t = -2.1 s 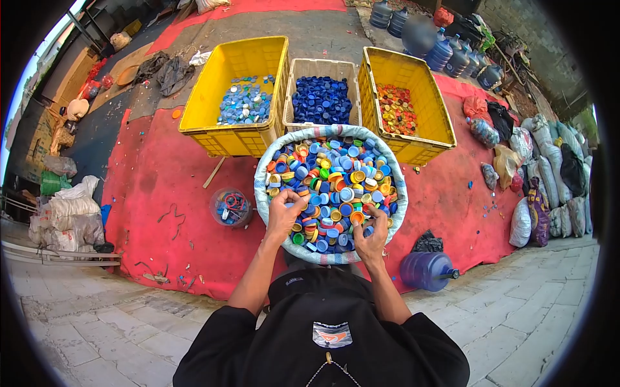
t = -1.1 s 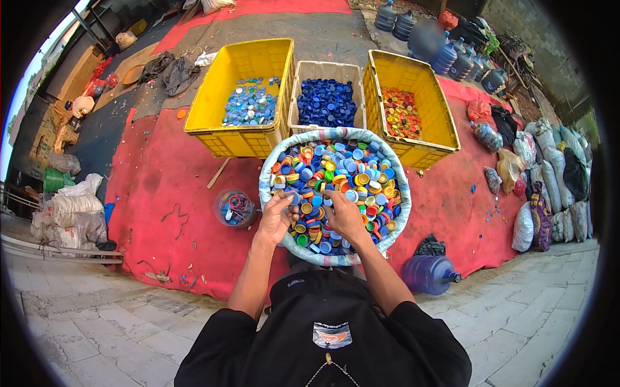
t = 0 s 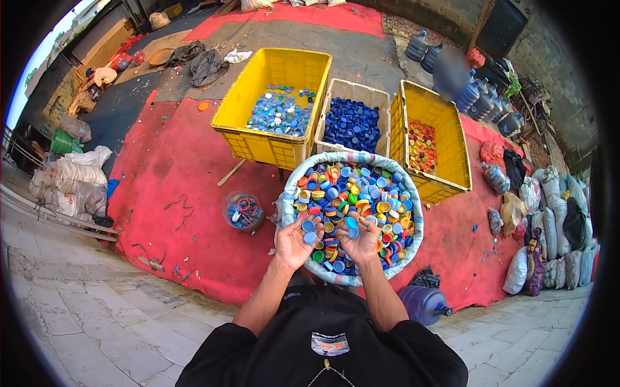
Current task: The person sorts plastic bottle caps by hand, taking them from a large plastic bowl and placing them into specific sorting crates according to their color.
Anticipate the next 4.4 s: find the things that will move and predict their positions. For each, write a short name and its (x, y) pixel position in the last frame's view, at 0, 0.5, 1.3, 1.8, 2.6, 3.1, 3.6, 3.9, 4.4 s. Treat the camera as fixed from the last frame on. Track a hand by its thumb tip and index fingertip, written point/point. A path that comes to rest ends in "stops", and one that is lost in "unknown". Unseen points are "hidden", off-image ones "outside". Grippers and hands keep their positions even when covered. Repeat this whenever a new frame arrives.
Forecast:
light blue bottle caps: (309, 231) (277, 157) hidden hidden hidden hidden hidden hidden hidden
light blue bottle caps: (352, 227) (303, 152) hidden hidden hidden hidden hidden hidden hidden
left hand: (300, 220)/(311, 216) (257, 144)/(275, 145) outside outside outside outside outside outside (327, 203)/(323, 182)
right hand: (362, 218)/(352, 213) (313, 151)/(304, 147) (314, 250)/(315, 224) (351, 266)/(350, 237) (365, 255)/(363, 229) (342, 195)/(338, 175) (341, 197)/(340, 176) (351, 206)/(355, 183) (395, 234)/(388, 219)

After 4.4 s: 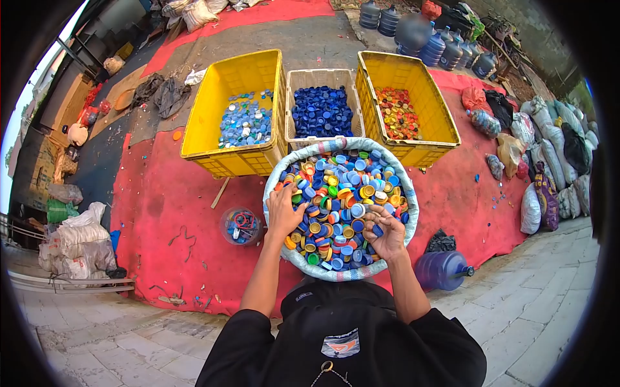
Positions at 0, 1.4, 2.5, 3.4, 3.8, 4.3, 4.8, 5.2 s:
dark blue bottle caps: (378, 229) hidden hidden (386, 236) (365, 223) hidden hidden hidden
dark blue bottle caps: hidden hidden hidden (347, 230) (335, 224) hidden hidden hidden
left hand: (305, 205)/(295, 184) (347, 239)/(339, 233) (362, 236)/(359, 222) (354, 228)/(353, 226) (334, 220)/(337, 211) (300, 129)/(300, 120) (294, 232)/(291, 227) (295, 233)/(289, 228)
right hand: (382, 219)/(372, 205) (357, 201)/(362, 178) (383, 231)/(384, 223) (392, 225)/(384, 219) (375, 233)/(365, 211) (370, 133)/(378, 123) (374, 244)/(376, 226) (354, 237)/(361, 220)

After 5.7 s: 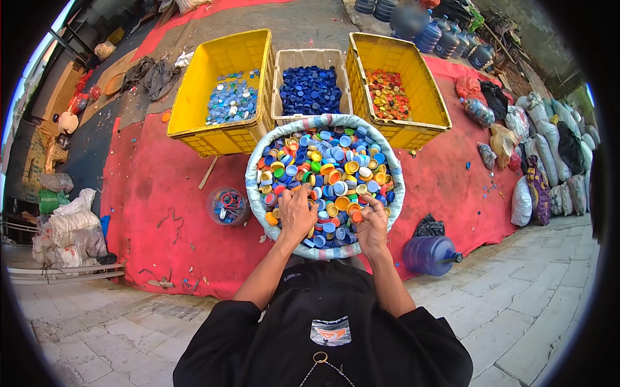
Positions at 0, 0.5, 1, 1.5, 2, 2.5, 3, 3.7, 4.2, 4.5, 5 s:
orange bottle caps: (357, 217) (366, 225) hidden hidden hidden hidden hidden (365, 214) (404, 206) hidden hidden
orange bottle caps: hidden hidden (283, 210) hidden hidden hidden hidden (316, 207) (375, 193) hidden hidden
left hand: (315, 206)/(308, 184) (317, 201)/(312, 182) (274, 202)/(286, 197) (271, 213)/(269, 214) (288, 215)/(279, 203) (294, 214)/(287, 206) (296, 214)/(287, 206) (311, 199)/(321, 192) (379, 183)/(384, 181) (396, 76)/(395, 100) (282, 165)/(293, 167)
right hand: (365, 211)/(364, 196) (374, 218)/(368, 210) (343, 228)/(341, 216) (338, 227)/(330, 211) (343, 213)/(355, 195) (335, 218)/(346, 201) (336, 214)/(346, 198) (373, 216)/(363, 199) (406, 214)/(402, 196) (433, 127)/(430, 120) (403, 200)/(411, 188)

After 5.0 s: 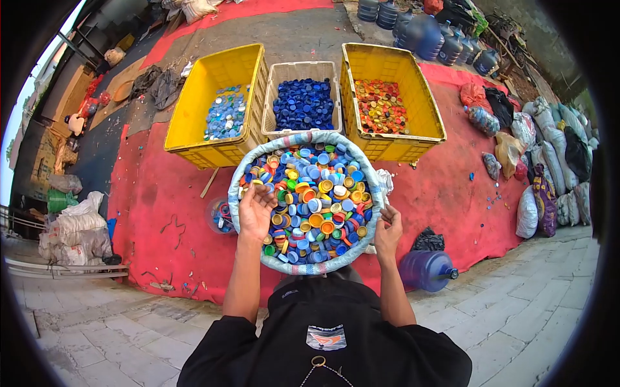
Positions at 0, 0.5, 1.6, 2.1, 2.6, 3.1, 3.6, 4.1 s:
left hand: (250, 186)/(262, 188) (261, 232)/(270, 240) (269, 229)/(266, 228) (272, 232)/(263, 222) (278, 231)/(265, 207) (277, 222)/(270, 205) (232, 222)/(246, 222) (268, 219)/(263, 213)
right hand: (379, 220)/(388, 207) (336, 197)/(329, 175) (317, 197)/(318, 176) (311, 190)/(312, 168) (327, 187)/(331, 174) (315, 232)/(318, 226) (304, 232)/(298, 217) (305, 226)/(303, 212)

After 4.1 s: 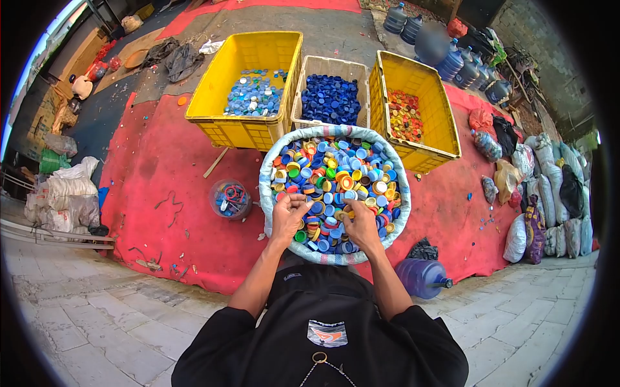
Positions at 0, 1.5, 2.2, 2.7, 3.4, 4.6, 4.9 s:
gold bottle caps: (349, 214) (393, 216) hidden hidden hidden hidden hidden
left hand: (311, 202)/(305, 196) (358, 188)/(369, 188) (410, 85)/(401, 102) (314, 191)/(317, 196) (349, 233)/(346, 231) (369, 239)/(378, 234) (336, 217)/(342, 208)
right hand: (346, 214)/(346, 200) (403, 226)/(395, 203) (461, 155)/(455, 145) (392, 231)/(399, 217) (382, 232)/(397, 223) (400, 245)/(396, 245) (382, 226)/(392, 227)

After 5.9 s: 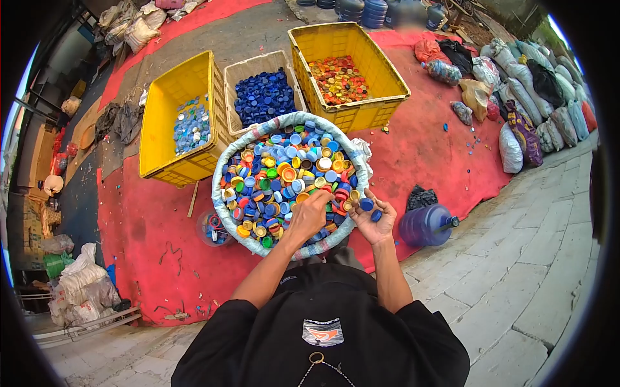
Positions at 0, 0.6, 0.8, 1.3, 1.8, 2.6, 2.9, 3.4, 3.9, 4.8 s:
dark blue bottle caps: (371, 209) (371, 224) (367, 224) (363, 219) (337, 207) hidden hidden hidden hidden hidden
left hand: (327, 204)/(332, 196) (342, 204)/(335, 195) (342, 203)/(336, 193) (342, 202)/(334, 188) (298, 214)/(305, 208) (207, 182)/(219, 184) (230, 222)/(242, 230) (262, 232)/(262, 230) (270, 240)/(261, 234) (292, 240)/(279, 229)
right hand: (379, 198)/(367, 191) (379, 212)/(370, 210) (375, 211)/(366, 209) (368, 207)/(363, 205) (340, 211)/(331, 193) (324, 166)/(326, 149) (335, 208)/(337, 195) (299, 235)/(294, 218) (297, 228)/(296, 213) (331, 202)/(324, 211)

